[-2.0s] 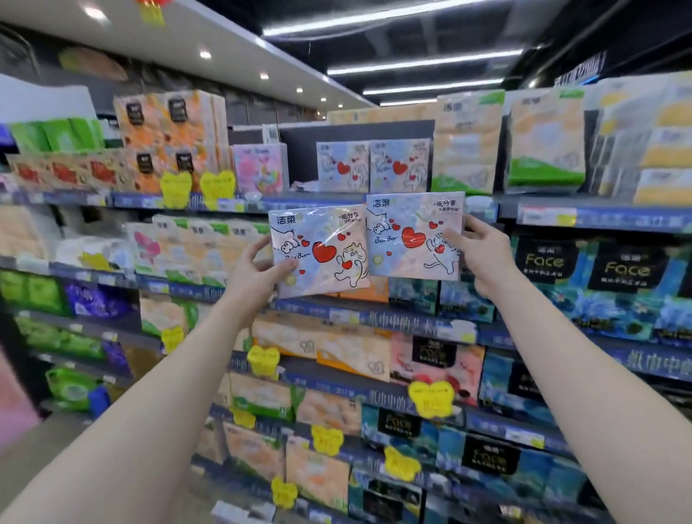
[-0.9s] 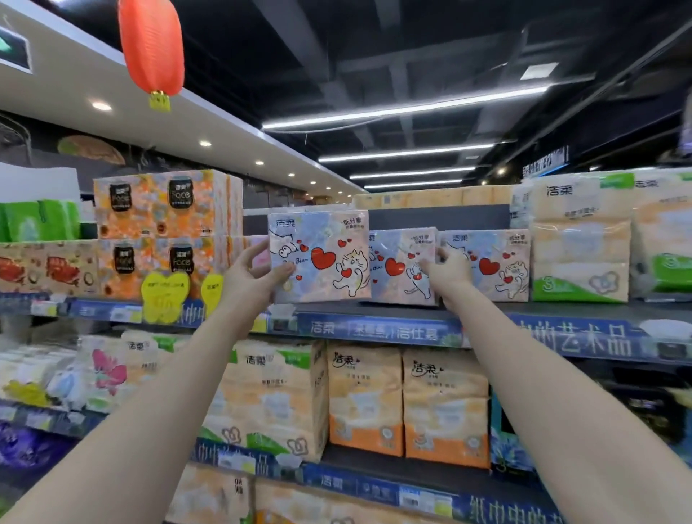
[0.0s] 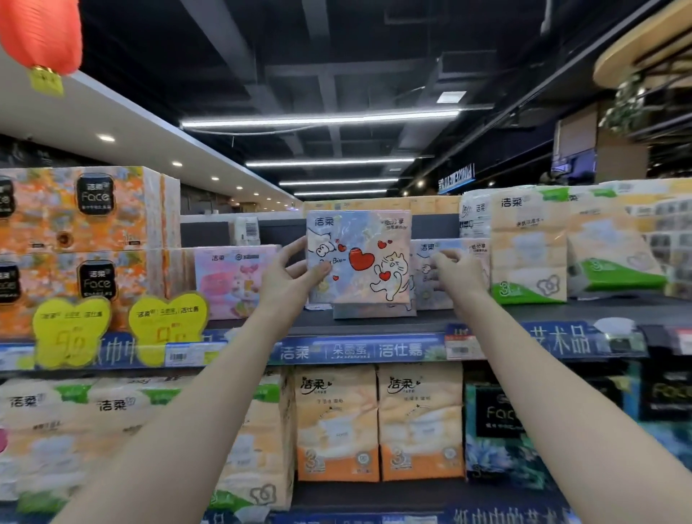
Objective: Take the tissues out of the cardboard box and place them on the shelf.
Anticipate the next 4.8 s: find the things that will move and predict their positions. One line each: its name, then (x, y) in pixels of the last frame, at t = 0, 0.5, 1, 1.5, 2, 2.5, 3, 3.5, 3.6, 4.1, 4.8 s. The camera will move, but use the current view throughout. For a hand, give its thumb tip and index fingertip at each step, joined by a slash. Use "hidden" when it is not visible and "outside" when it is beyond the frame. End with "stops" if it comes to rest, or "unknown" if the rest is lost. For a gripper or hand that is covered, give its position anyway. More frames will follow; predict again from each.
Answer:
cat-and-heart tissue pack: (359, 257) (473, 257) (461, 278) (460, 276) (472, 276) (472, 276) (472, 276) hidden hidden hidden hidden
left hand: (329, 266)/(309, 241) (449, 260)/(429, 252) (429, 283)/(419, 275) (430, 281)/(412, 282) (444, 287)/(430, 277) (587, 392)/(558, 357) outside unknown
right hand: (429, 254)/(429, 258) (496, 268)/(494, 252) (482, 284)/(483, 270) (482, 282)/(485, 269) (507, 294)/(501, 285) (627, 376)/(602, 339) outside unknown

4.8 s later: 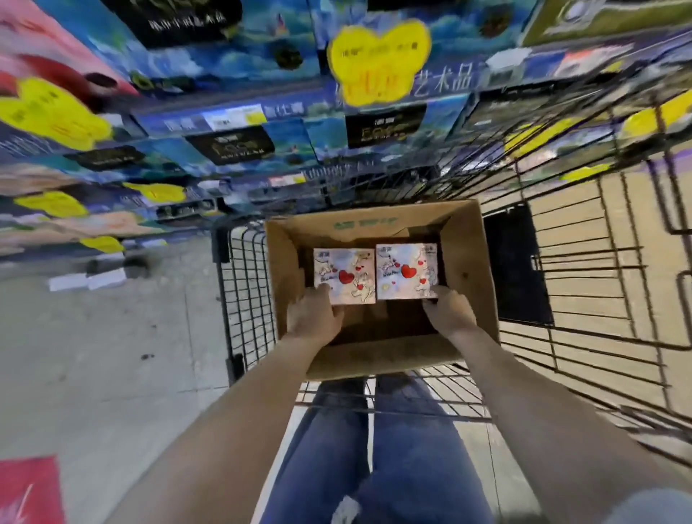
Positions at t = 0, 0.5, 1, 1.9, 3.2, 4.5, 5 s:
cat-and-heart tissue pack: (345, 276) (344, 275) (341, 282) (357, 280) outside hidden hidden
cat-and-heart tissue pack: (407, 271) (406, 272) (402, 278) (421, 274) (282, 398) hidden hidden
left hand: (343, 306)/(334, 293) (337, 287)/(313, 270) (336, 289)/(319, 285) (342, 291)/(324, 268) outside unknown
right hand: (428, 299)/(430, 291) (418, 280)/(434, 268) (416, 278)/(429, 272) (434, 274)/(448, 258) (350, 491)/(374, 387) unknown

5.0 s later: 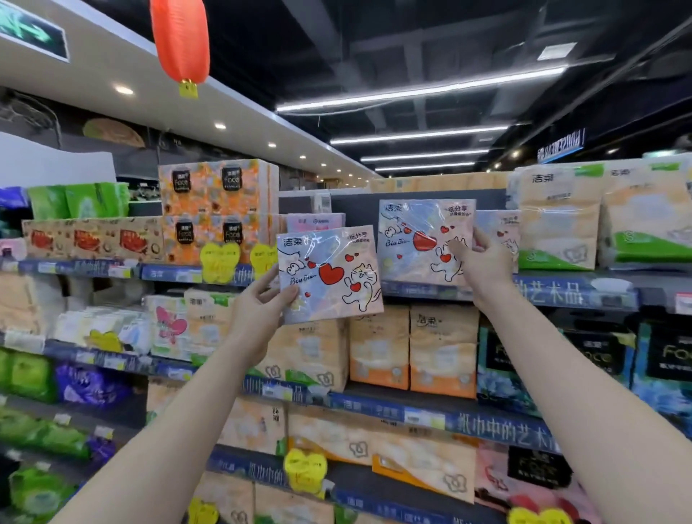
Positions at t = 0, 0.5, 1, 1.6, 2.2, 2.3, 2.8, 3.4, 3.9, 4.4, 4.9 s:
cat-and-heart tissue pack: (330, 273) (324, 240) (344, 238) (417, 222) (483, 234) (480, 242) stops
cat-and-heart tissue pack: (426, 242) (408, 240) stops
left hand: (297, 288)/(281, 266) (298, 254)/(285, 240) (317, 247)/(309, 230) (388, 231)/(377, 218) (456, 239)/(447, 229) (454, 246)/(448, 236) (445, 242)/(419, 235) (408, 241)/(380, 233) (397, 239)/(365, 221) (389, 292)/(389, 273) (330, 491)/(332, 459)
right hand: (448, 241)/(465, 224) (426, 240)/(440, 228) (426, 243)/(442, 237) (439, 233)/(444, 217) (506, 241)/(513, 222) (502, 250)/(507, 236) (496, 249)/(513, 234) (485, 247)/(512, 232) (480, 243)/(527, 226) (430, 304)/(434, 290) (388, 494)/(392, 469)

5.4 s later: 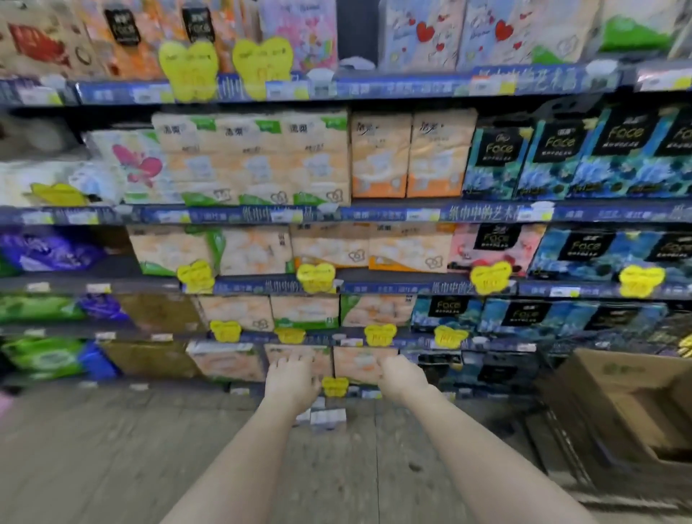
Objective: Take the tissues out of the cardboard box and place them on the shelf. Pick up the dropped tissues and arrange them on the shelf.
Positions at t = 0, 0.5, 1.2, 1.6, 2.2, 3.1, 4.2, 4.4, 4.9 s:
cat-and-heart tissue pack: (303, 416) (303, 416) (303, 416) (303, 416) (290, 414) (280, 389) (346, 260) (370, 224) (393, 107)
cat-and-heart tissue pack: (328, 418) (328, 418) (328, 418) (328, 418) (328, 416) (332, 389) (441, 272) (480, 237) (515, 112)
left hand: (317, 376)/(311, 358) (260, 400)/(254, 394) (267, 414)/(264, 406) (278, 437)/(270, 425) (282, 418)/(278, 415) (270, 380)/(265, 377) (325, 247)/(313, 235) (346, 210)/(330, 198) (364, 81)/(343, 72)
right hand: (387, 376)/(385, 372) (320, 408)/(322, 410) (338, 415)/(344, 407) (338, 429)/(351, 418) (336, 424)/(341, 419) (346, 395)/(350, 394) (461, 263)/(468, 261) (504, 228)/(509, 226) (544, 93)/(547, 95)

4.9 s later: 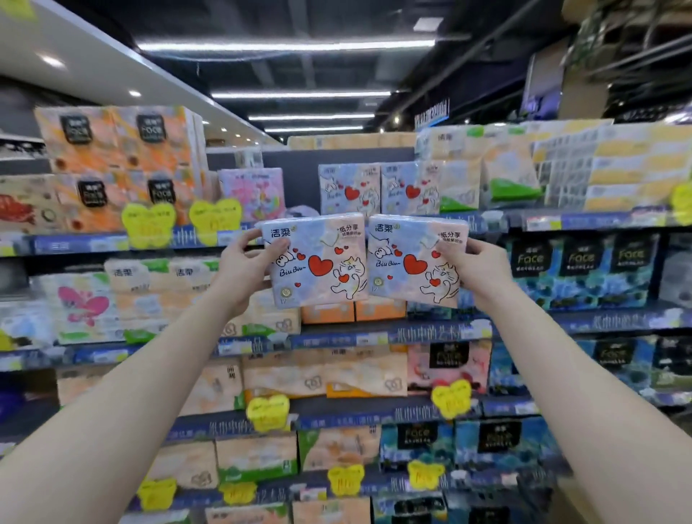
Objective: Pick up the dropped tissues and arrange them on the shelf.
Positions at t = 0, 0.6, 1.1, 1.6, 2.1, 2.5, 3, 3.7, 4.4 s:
cat-and-heart tissue pack: (316, 259) (295, 158) (285, 142) (286, 141) (299, 147) (338, 136) (404, 130) (412, 137) (405, 138)
cat-and-heart tissue pack: (417, 260) (383, 150) (357, 122) (351, 137) stops
left hand: (287, 242)/(271, 233) (270, 136)/(258, 135) (266, 121)/(256, 123) (270, 122)/(256, 120) (283, 126)/(269, 123) (320, 115)/(308, 110) (390, 105)/(368, 105) (396, 142)/(384, 120) (338, 159)/(326, 150)
right hand: (437, 246)/(440, 247) (400, 132)/(401, 137) (373, 104)/(375, 109) (362, 119)/(364, 130) (368, 117)/(370, 131) (394, 106)/(396, 109) (431, 122)/(428, 112) (434, 126)/(436, 121) (427, 128)/(426, 126)

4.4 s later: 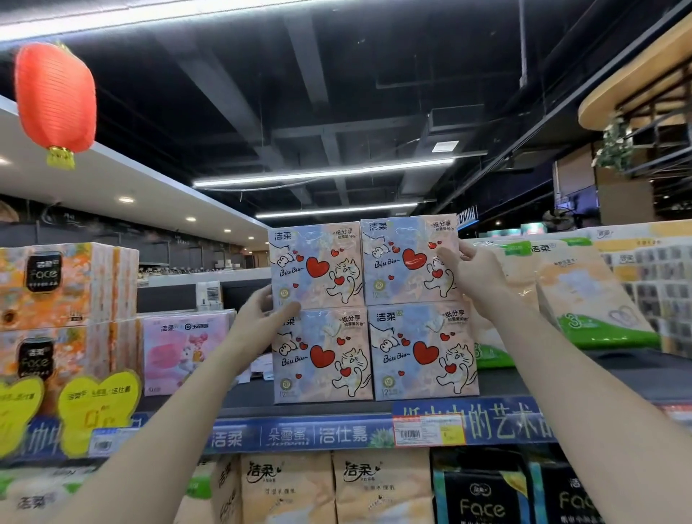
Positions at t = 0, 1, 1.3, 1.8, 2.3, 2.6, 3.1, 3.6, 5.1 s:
left hand: (298, 303)/(286, 287) (304, 318)/(279, 289) (326, 333)/(279, 288) (333, 329)/(279, 289) (288, 292)/(286, 289) (285, 292)/(284, 289) (281, 294)/(284, 292) (329, 330)/(286, 292) (338, 341)/(293, 284)
right hand: (439, 249)/(438, 245) (433, 286)/(456, 270) (437, 286)/(447, 280) (438, 282)/(446, 277) (443, 284)/(457, 274) (446, 284)/(444, 282) (448, 285)/(440, 282) (415, 310)/(444, 277) (410, 326)/(449, 269)

